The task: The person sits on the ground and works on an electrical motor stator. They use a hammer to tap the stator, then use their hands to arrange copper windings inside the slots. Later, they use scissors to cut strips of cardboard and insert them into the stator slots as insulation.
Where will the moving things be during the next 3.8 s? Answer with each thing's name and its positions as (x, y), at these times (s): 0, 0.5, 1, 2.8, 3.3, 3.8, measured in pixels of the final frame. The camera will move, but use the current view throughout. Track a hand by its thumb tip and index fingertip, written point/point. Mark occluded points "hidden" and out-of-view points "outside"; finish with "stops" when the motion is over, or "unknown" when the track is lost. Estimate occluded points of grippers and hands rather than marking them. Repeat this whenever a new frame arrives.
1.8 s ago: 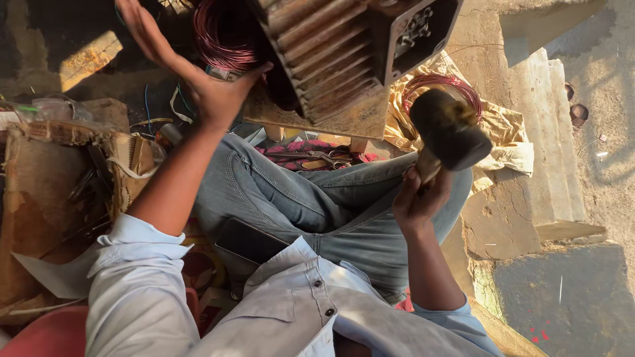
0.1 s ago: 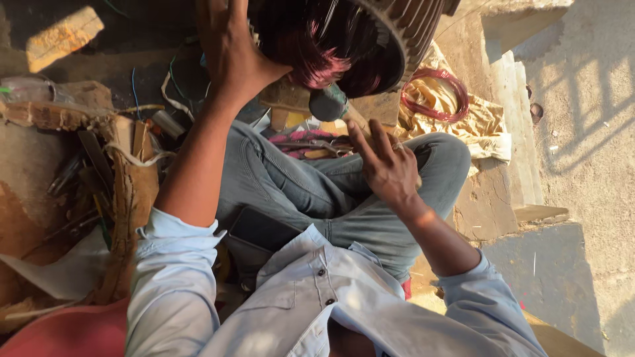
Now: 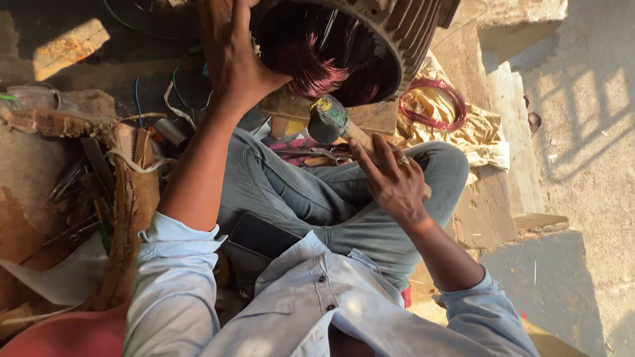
black mallet with wooden handle: (347, 131) (367, 160) (500, 161) hidden hidden hidden
rusty ribbed motor stator: (342, 45) (338, 53) (335, 61) hidden (331, 4) (320, 6)
left hand: (301, 67)/outside (304, 75)/(249, 6) (379, 141)/(349, 88) (236, 52)/(232, 31) (293, 58)/(259, 46) (255, 67)/(252, 32)
right hand: (371, 168)/(356, 140) (385, 177)/(385, 161) (483, 190)/(499, 184) unknown

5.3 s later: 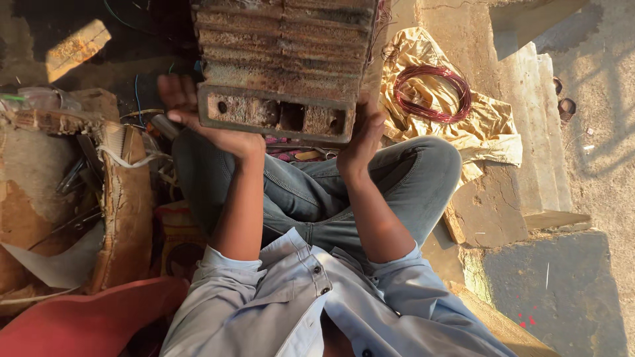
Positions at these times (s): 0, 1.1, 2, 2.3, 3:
rusty ribbed motor stator: (283, 60) (275, 3) (279, 2) (258, 17) (221, 39)
left hand: (183, 118)/(175, 81) (263, 111)/(278, 88) (208, 46)/(228, 20) (202, 24)/(229, 12) (166, 14)/(191, 8)
right hand: (382, 117)/(356, 89) (373, 76)/(378, 47) (328, 69)/(356, 46) (307, 85)/(332, 63) (321, 65)/(321, 55)

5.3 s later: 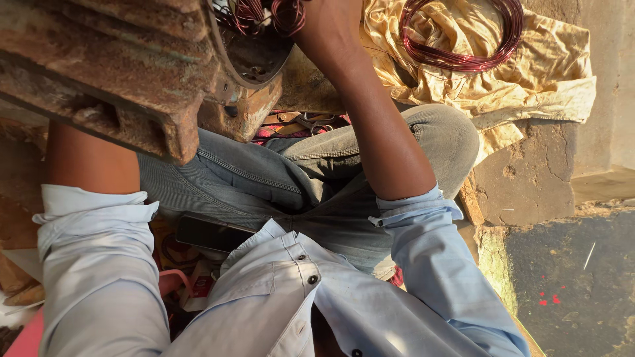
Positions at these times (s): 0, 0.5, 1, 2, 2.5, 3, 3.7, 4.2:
rusty ribbed motor stator: (134, 60) (149, 62) (190, 44) (138, 4) stops
copper wire coil: (461, 28) (461, 28) (461, 28) (459, 23) (458, 21) outside outside outside
left hand: (69, 8)/outside (94, 4)/outside outside (429, 27)/(397, 29) (417, 24)/(400, 18) (400, 7)/outside (386, 7)/(398, 2) (420, 138)/(405, 104)

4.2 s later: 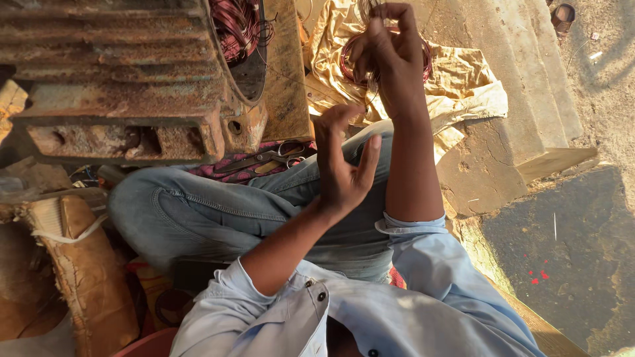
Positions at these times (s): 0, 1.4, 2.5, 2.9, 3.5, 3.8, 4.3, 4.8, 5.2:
copper wire coil: (375, 20) (367, 73) (385, 68) (381, 62) (347, 32) (334, 31) (338, 42) (332, 37) (347, 41)
left hand: (375, 140)/(356, 116) (382, 112)/(352, 88) (370, 99)/(356, 104) (365, 100)/(371, 49) (342, 66)/(341, 100) (327, 48)/(334, 76) (294, 54)/(311, 75) (301, 42)/(317, 60) (317, 76)/(299, 43)
right hand: (377, 28)/(376, 17) (358, 23)/(379, 59) (365, 26)/(395, 39) (391, 30)/(416, 57) (341, 69)/(338, 68) (296, 115)/(295, 94) (293, 110)/(293, 105) (295, 104)/(291, 93) (297, 93)/(298, 88)

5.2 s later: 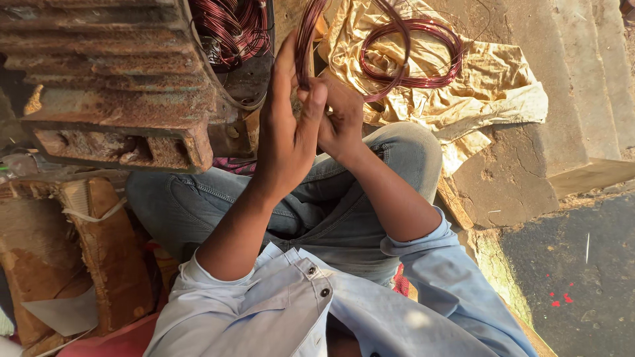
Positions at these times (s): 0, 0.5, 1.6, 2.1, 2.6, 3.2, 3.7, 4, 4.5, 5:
copper wire coil: (353, 45) (349, 62) (355, 67) (358, 70) (354, 65) (350, 64) (331, 61) (313, 39) (274, 31) (249, 8)
left hand: (314, 86)/(300, 48) (74, 107)/(82, 91) (85, 40)/(100, 33) (92, 37)/(106, 30) (88, 34)/(102, 27) (86, 32)/(98, 25) (88, 27)/(100, 18) (88, 20)/(99, 10) (91, 12)/(104, 3) (88, 26)/(99, 15)
right hand: (304, 94)/(306, 89) (244, 83)/(248, 73) (237, 89)/(244, 75) (233, 93)/(239, 80) (239, 90)/(228, 65) (239, 84)/(225, 56) (252, 100)/(246, 68) (265, 95)/(262, 62) (258, 100)/(247, 66) (258, 81)/(241, 58)

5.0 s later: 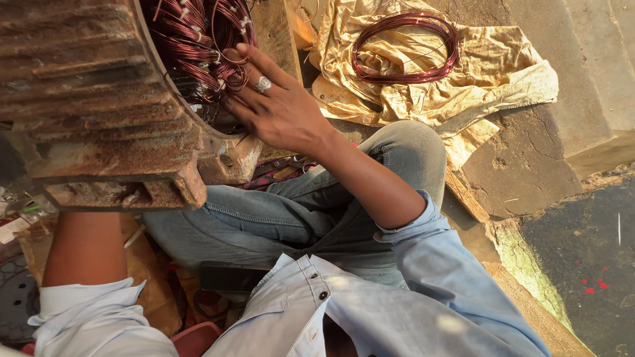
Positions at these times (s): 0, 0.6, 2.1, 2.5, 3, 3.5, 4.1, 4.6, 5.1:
yellow printed insulation card: hidden hidden hidden hidden (265, 147) (234, 223) (176, 216) (161, 214) (152, 213)
metal scissors: (278, 169) (278, 169) (278, 169) (278, 169) hidden hidden (289, 155) (286, 160) (283, 168)
left hand: (86, 73)/(95, 60) (90, 76)/(99, 63) (74, 128)/(82, 108) (123, 182)/(115, 180) (199, 222)/(188, 202) (216, 244)/(195, 225) (177, 250)/(152, 239) (175, 250)/(136, 239) (175, 252)/(130, 240)
right hand: (245, 107)/(226, 87) (260, 85)/(258, 82) (276, 85)/(297, 105) (275, 161)/(274, 157) (270, 146)/(269, 144) (274, 215)/(262, 221) (305, 157)/(306, 144) (296, 161)/(292, 154) (314, 190)/(304, 156)

